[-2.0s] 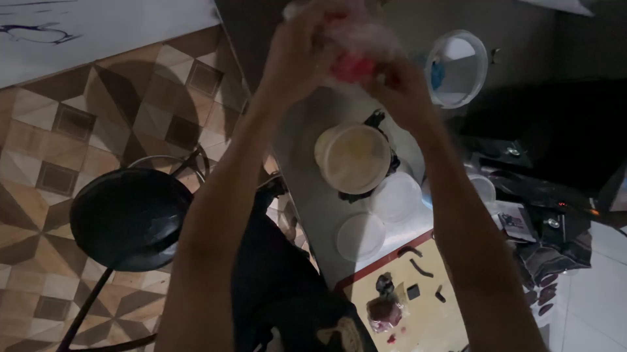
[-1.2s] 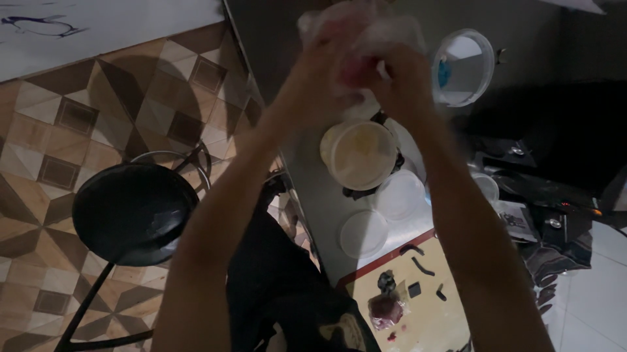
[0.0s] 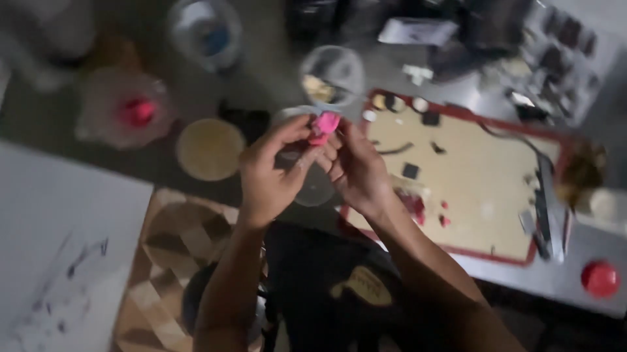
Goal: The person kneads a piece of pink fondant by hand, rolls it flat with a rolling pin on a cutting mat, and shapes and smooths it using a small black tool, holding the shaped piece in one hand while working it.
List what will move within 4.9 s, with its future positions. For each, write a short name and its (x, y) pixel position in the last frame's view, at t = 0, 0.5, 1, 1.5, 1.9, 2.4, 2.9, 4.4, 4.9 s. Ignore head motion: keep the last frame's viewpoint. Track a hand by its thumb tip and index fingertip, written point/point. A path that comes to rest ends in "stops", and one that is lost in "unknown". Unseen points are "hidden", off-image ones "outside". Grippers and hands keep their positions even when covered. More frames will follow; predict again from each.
piece of pink fondant: (325, 125) (467, 229) (448, 235) (454, 231) (451, 230) (455, 236) (448, 237) (447, 225) (445, 226)
left hand: (318, 147)/(311, 116) (466, 230)/(476, 224) (448, 233)/(451, 237) (452, 229)/(455, 232) (440, 226)/(446, 231) (434, 238)/(436, 238) (441, 232)/(440, 232) (440, 218)/(444, 221) (436, 225)/(442, 227)
right hand: (356, 127)/(327, 116) (458, 229)/(453, 226) (452, 242)/(456, 240) (453, 235)/(455, 232) (459, 233)/(460, 233) (466, 237)/(465, 230) (450, 238)/(450, 238) (449, 230)/(448, 227) (444, 229)/(442, 230)

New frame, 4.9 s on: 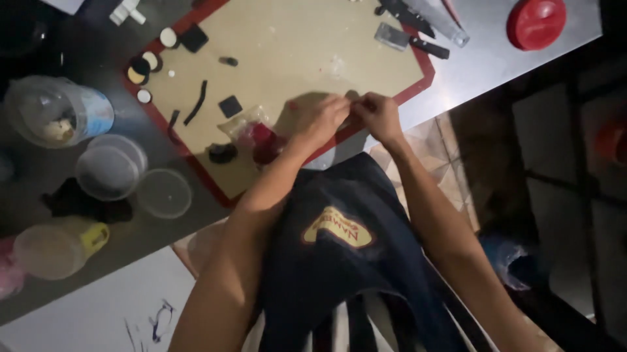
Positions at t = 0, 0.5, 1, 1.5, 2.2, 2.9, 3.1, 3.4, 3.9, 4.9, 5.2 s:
piece of pink fondant: (353, 104) (355, 103) (352, 108) (353, 104) (357, 111) (347, 109) (349, 110) (356, 111) (353, 112) (319, 84) (266, 67)
left hand: (342, 116)/(348, 111) (343, 103)/(347, 100) (343, 110)/(348, 103) (345, 108)/(349, 104) (343, 116)/(351, 110) (346, 115)/(349, 108) (344, 113)/(348, 103) (348, 119)/(354, 113) (346, 119)/(350, 112) (315, 85)/(319, 89) (271, 63)/(268, 59)
right hand: (356, 107)/(358, 107) (356, 104)/(356, 99) (355, 108)/(355, 106) (354, 102)/(357, 98) (360, 116)/(359, 113) (351, 109)/(350, 95) (354, 106)/(357, 102) (363, 110)/(364, 106) (358, 113)/(357, 105) (314, 89)/(311, 82) (282, 76)/(268, 54)

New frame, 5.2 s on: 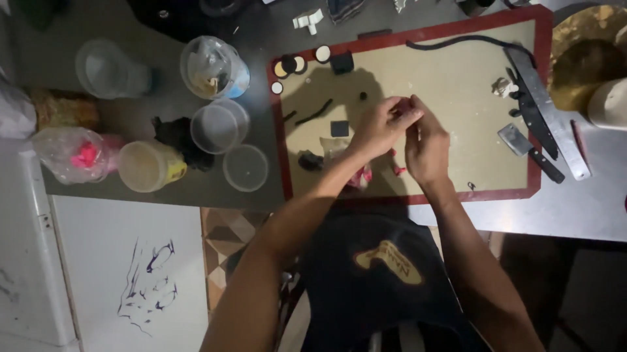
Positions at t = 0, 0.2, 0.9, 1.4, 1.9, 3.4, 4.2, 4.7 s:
piece of pink fondant: (407, 106) (409, 114) (426, 114) (461, 163) (444, 165) (449, 146) (491, 173) (503, 173)
left hand: (411, 104)/(407, 99) (405, 115)/(409, 110) (420, 114)/(430, 101) (385, 150)/(399, 142) (432, 152)/(436, 148) (468, 103)/(481, 71) (507, 169)/(536, 81) (477, 162)/(503, 86)
right hand: (419, 119)/(419, 97) (418, 117)/(418, 103) (430, 124)/(435, 105) (468, 158)/(465, 150) (458, 170)/(445, 153) (464, 171)/(456, 130) (553, 144)/(540, 87) (574, 178)/(591, 92)

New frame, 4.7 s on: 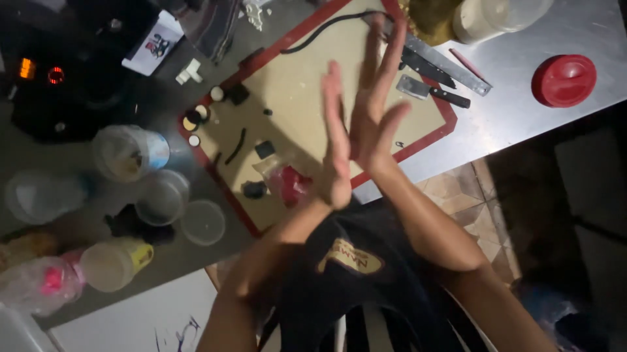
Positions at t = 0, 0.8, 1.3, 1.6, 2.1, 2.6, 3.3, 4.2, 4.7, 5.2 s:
piece of pink fondant: (351, 147) (360, 152) (353, 133) (360, 132) (370, 128) (347, 123) (350, 113) (373, 112) (358, 114) (324, 155)
left hand: (319, 151)/(316, 73) (346, 174)/(329, 75) (302, 107)/(356, 76) (342, 126)/(363, 99) (361, 138)/(365, 120) (334, 124)/(346, 114) (307, 112)/(343, 105) (296, 102)/(360, 112) (342, 130)/(355, 126) (324, 159)/(340, 161)
right hand: (399, 128)/(385, 47) (408, 120)/(407, 46) (466, 70)/(425, 26) (463, 64)/(427, 28) (369, 138)/(374, 112) (383, 121)/(382, 107) (379, 118)/(360, 91) (384, 112)/(363, 96) (360, 111)/(350, 115) (332, 163)/(322, 141)

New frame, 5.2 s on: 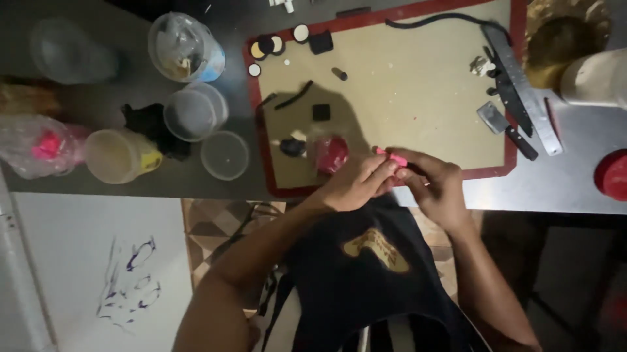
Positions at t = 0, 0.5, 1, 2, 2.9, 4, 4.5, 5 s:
piece of pink fondant: (394, 159) (404, 147) (426, 151) (443, 160) (421, 153) (425, 190) (427, 182) (430, 177)
left hand: (395, 164)/(402, 171) (399, 148)/(414, 155) (407, 144)/(435, 152) (429, 165)/(450, 165) (412, 145)/(437, 152) (415, 178)/(431, 200) (434, 185)/(418, 200) (414, 160)/(439, 182)
right hand: (400, 171)/(399, 146) (403, 159)/(410, 131) (439, 168)/(438, 130) (464, 153)/(447, 145) (426, 162)/(442, 132) (433, 190)/(430, 173) (421, 191)/(425, 164) (425, 178)/(422, 158)

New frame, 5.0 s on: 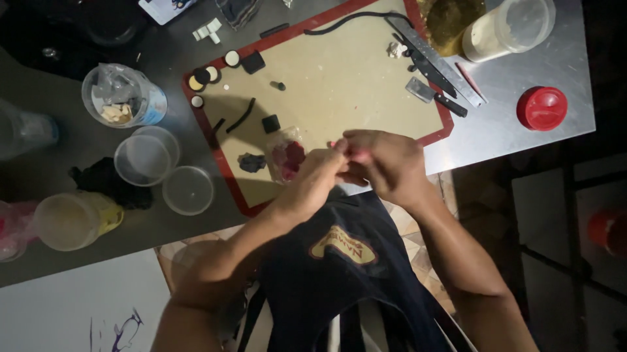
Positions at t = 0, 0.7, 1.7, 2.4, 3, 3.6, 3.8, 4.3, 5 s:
piece of pink fondant: (359, 155) (387, 144) (354, 142) (343, 131) (334, 139) (346, 142) (358, 122) (336, 118) (336, 118)
left hand: (338, 143)/(370, 159) (341, 139)/(379, 160) (333, 138)/(359, 132) (310, 127)/(343, 134) (336, 138)/(339, 146) (337, 137)/(345, 133) (349, 130)/(350, 118) (327, 125)/(330, 111) (262, 243)/(271, 223)
right hand: (353, 157)/(347, 140) (374, 158)/(364, 153) (383, 129)/(359, 119) (373, 126)/(340, 114) (335, 140)/(335, 112) (354, 141)/(340, 123) (359, 130)/(360, 110) (385, 176)/(384, 169) (391, 243)/(390, 226)

